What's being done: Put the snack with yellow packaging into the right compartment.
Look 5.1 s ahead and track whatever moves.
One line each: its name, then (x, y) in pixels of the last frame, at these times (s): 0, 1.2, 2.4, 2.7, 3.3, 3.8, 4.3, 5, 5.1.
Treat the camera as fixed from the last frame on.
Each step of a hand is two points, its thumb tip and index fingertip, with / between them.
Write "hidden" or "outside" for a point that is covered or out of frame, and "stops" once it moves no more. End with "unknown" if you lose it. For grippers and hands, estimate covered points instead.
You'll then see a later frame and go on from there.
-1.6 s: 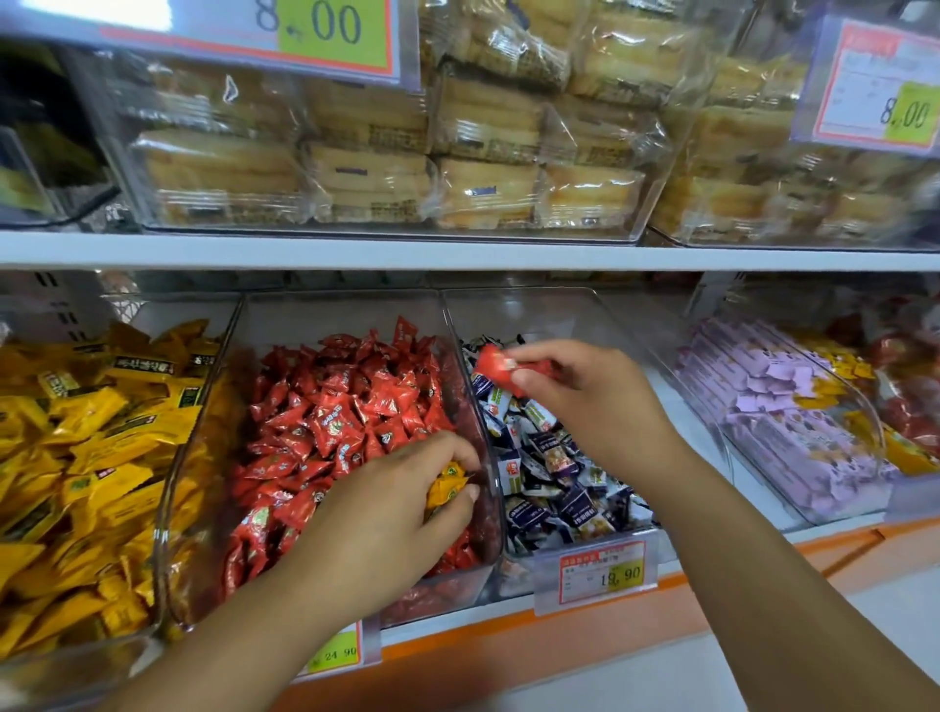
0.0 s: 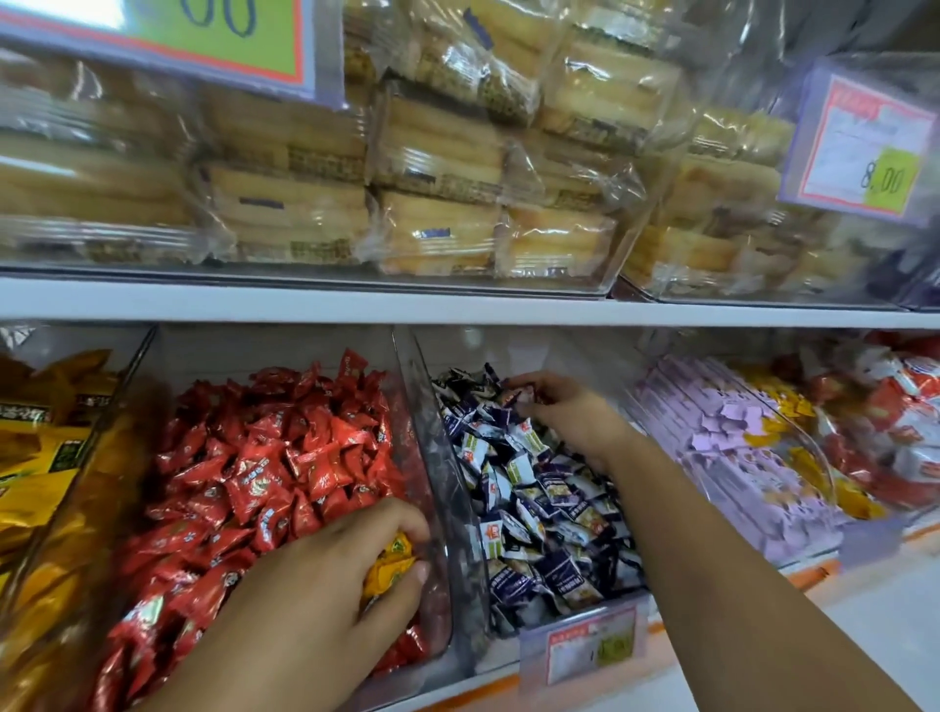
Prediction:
yellow wrapped snacks: (388, 567) (406, 580) (404, 578) (404, 575) stops
red wrapped candy: hidden hidden hidden hidden hidden (466, 498) (469, 490) (384, 426) (379, 462)
pile of blue and white candies: (532, 499) (515, 517) (515, 517) (501, 467) (512, 462) (520, 511) stops
left hand: (434, 572)/(435, 539) (480, 593)/(426, 555) (485, 597)/(427, 558) (482, 597)/(423, 554) (484, 598)/(430, 558) (486, 600)/(440, 562) (491, 601)/(435, 558) stops
right hand: (517, 405)/(509, 385) (472, 374)/(441, 346) (484, 385)/(469, 346) (460, 599)/(416, 467) (464, 604)/(428, 494) (546, 519)/(536, 429) (452, 489)/(453, 467) (454, 396)/(445, 366) (479, 522)/(462, 461)

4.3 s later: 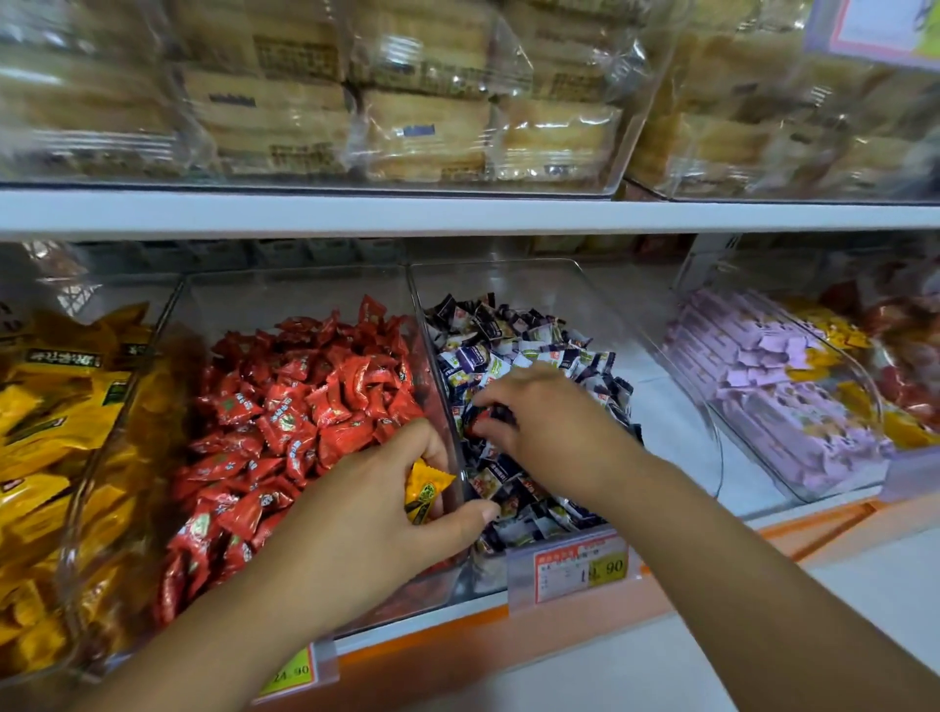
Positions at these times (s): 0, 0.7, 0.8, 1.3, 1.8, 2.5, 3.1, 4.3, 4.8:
red wrapped candy: (486, 421) (399, 360) (398, 397) hidden hidden hidden hidden hidden hidden
pile of blue and white candies: (526, 382) (526, 382) (526, 382) (513, 414) (537, 420) (525, 423) (523, 415) (523, 423) (521, 416)
right hand: (471, 423)/(473, 403) (465, 327)/(457, 299) (496, 450)/(480, 396) (487, 428)/(485, 380) (575, 428)/(564, 355) (543, 427)/(536, 381) (546, 458)/(543, 406) (503, 342)/(516, 313) (581, 473)/(565, 427)

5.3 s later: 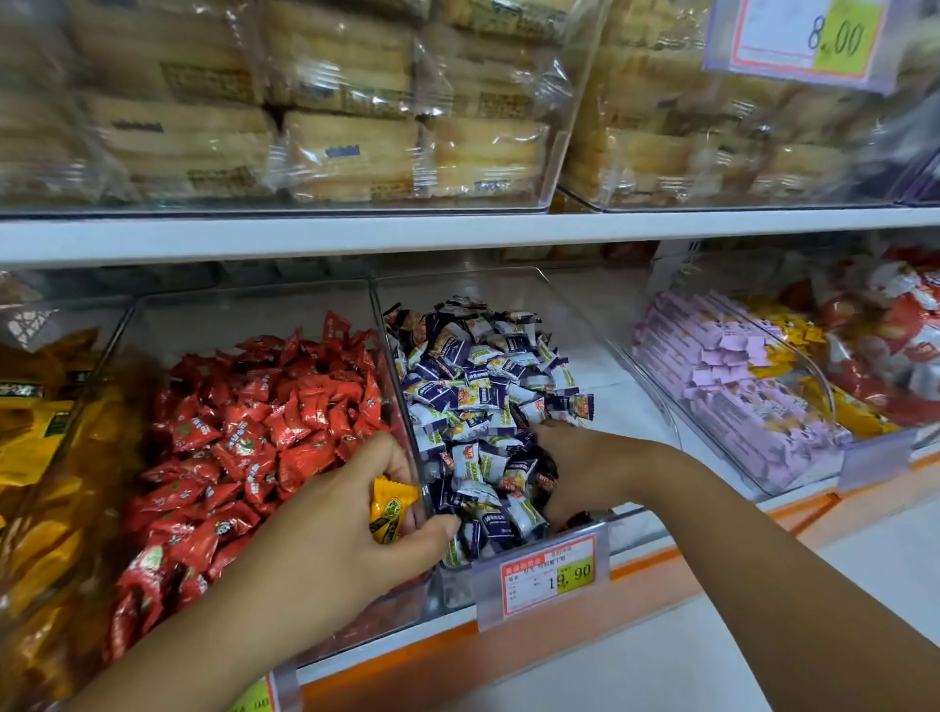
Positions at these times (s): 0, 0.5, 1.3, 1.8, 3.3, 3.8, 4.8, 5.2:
yellow wrapped snacks: (389, 508) (389, 509) (389, 507) (390, 508) (386, 509) (339, 465) stops
yellow wrapped snack: hidden hidden hidden (455, 372) (458, 371) (422, 449) (393, 437) (384, 446)
pile of blue and white candies: (485, 418) (485, 419) (495, 431) (488, 439) (488, 439) (488, 439) (493, 428) (479, 411)
left hand: (467, 527)/(419, 498) (466, 532)/(420, 497) (466, 518)/(413, 500) (464, 524)/(412, 499) (464, 528)/(412, 500) (417, 483)/(392, 428) (419, 464)/(380, 382) (416, 464)/(418, 424)
right hand: (543, 519)/(522, 425) (538, 520)/(512, 450) (450, 378)/(467, 309) (531, 403)/(519, 366) (461, 393)/(471, 364) (457, 459)/(415, 419) (530, 443)/(519, 428) (469, 545)/(443, 425)

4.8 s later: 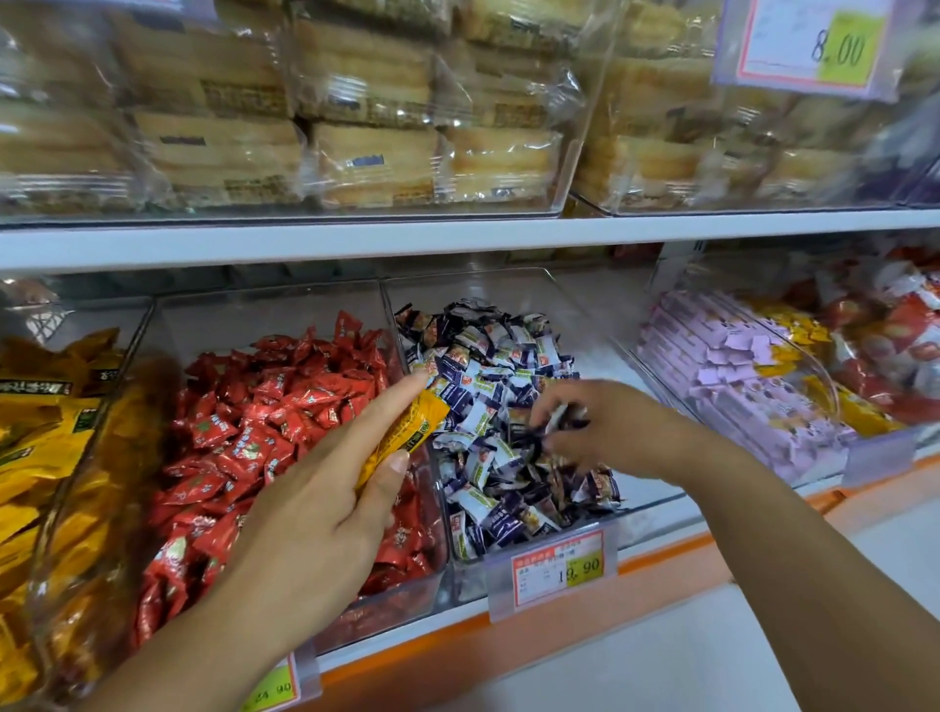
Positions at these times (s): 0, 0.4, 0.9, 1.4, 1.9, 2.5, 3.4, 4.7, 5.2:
yellow wrapped snacks: (361, 463) (362, 465) (367, 468) (371, 485) (373, 482) (384, 481) stops
yellow wrapped snack: (407, 433) (402, 441) (404, 455) (405, 466) (406, 469) (419, 487) stops
pile of blue and white candies: (502, 426) (489, 408) (500, 427) (491, 405) (492, 396) (502, 428) (499, 424) (504, 411) (491, 417)
left hand: (432, 460)/(393, 381) (432, 459)/(434, 420) (430, 478)/(435, 429) (432, 481)/(461, 437) (445, 477)/(463, 434) (469, 516)/(462, 442) stops
right hand: (538, 440)/(529, 425) (481, 538)/(454, 422) (513, 416)/(509, 385) (498, 508)/(481, 426) (457, 550)/(435, 427) (532, 422)/(524, 362) (529, 458)/(515, 452) (483, 473)/(473, 432) (540, 379)/(524, 338)

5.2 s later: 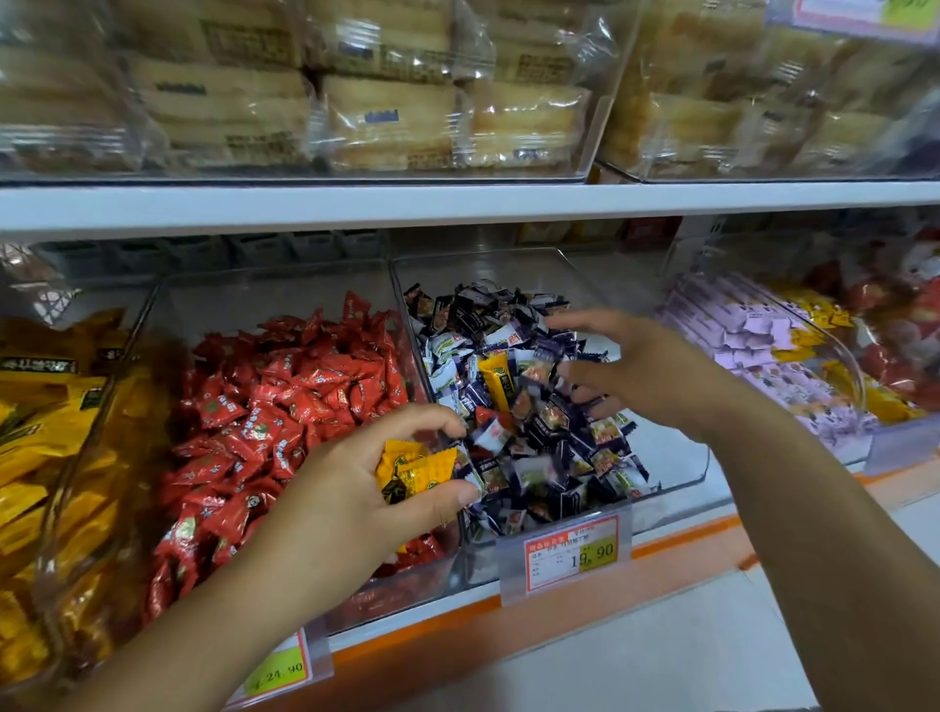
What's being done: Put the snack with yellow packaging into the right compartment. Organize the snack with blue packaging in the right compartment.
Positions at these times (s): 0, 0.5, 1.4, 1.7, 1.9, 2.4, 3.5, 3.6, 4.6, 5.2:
yellow wrapped snacks: (397, 464) (396, 465) (394, 477) (393, 474) (325, 461) outside hidden hidden hidden hidden
yellow wrapped snack: (427, 471) (427, 473) (423, 487) (422, 486) (361, 469) outside hidden hidden hidden hidden
yellow wrapped snack: (498, 379) (498, 379) (498, 379) (485, 394) (460, 352) (63, 357) outside outside outside hidden
blue and white wrapped candy: hidden hidden hidden hidden hidden hidden hidden hidden (46, 392) (486, 363)
left hand: (482, 499)/(477, 431) (489, 499)/(485, 423) (478, 510)/(480, 420) (478, 507)/(481, 414) (420, 499)/(420, 382) outside outside outside outside/(37, 473) (148, 456)/(166, 407)
right hand: (554, 362)/(538, 319) (483, 399)/(477, 361) (444, 344)/(419, 311) (490, 394)/(482, 360) (480, 356)/(462, 325) (204, 342)/(187, 343) outside outside (77, 361)/(8, 352) (496, 342)/(495, 329)

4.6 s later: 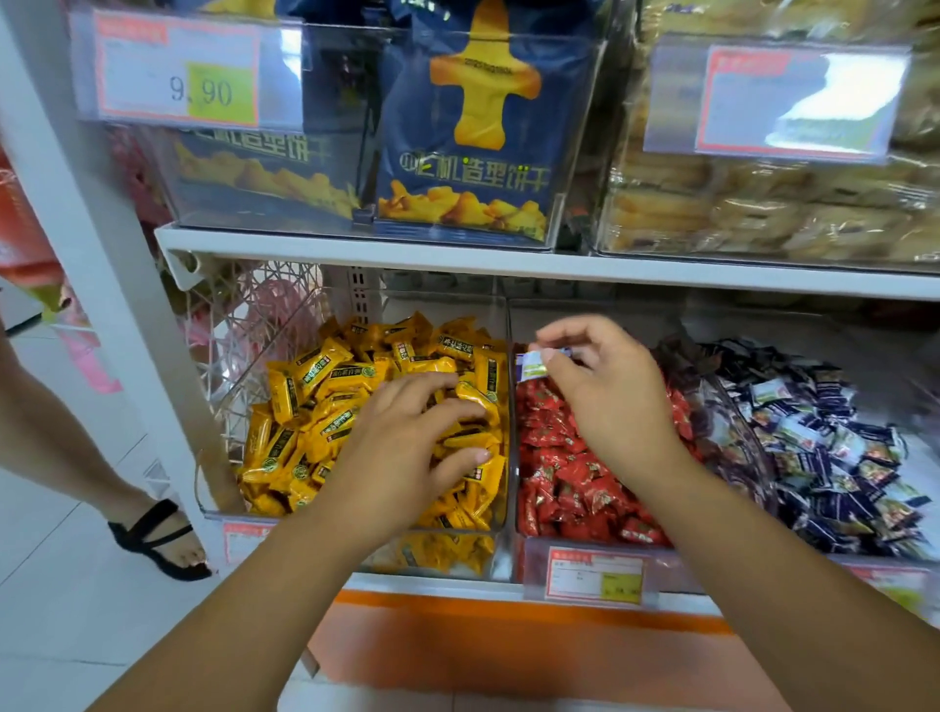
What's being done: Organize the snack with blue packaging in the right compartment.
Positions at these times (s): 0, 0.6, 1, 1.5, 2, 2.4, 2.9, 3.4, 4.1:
blue and white wrapped candy: (535, 364) (819, 404) hidden hidden hidden hidden hidden hidden hidden
red wrapped candy: hidden hidden hidden hidden hidden hidden hidden (790, 480) (802, 415)
pile of blue and white candies: (815, 448) (815, 448) (815, 448) (801, 428) (817, 446) (796, 442) stops
left hand: (488, 447)/(481, 412) (594, 414)/(582, 387) (813, 486)/(756, 403) (818, 493)/(743, 402) (807, 498)/(741, 457) (798, 500)/(735, 510) (808, 513)/(739, 513) (811, 521)/(739, 513) (813, 521)/(736, 510)
right hand: (541, 349)/(538, 338) (826, 389)/(843, 378) (831, 499)/(824, 468) (752, 535)/(726, 465) (830, 467)/(813, 420) (825, 559)/(782, 532) (826, 565)/(770, 519) (795, 455)/(780, 437) (808, 394)/(804, 369)

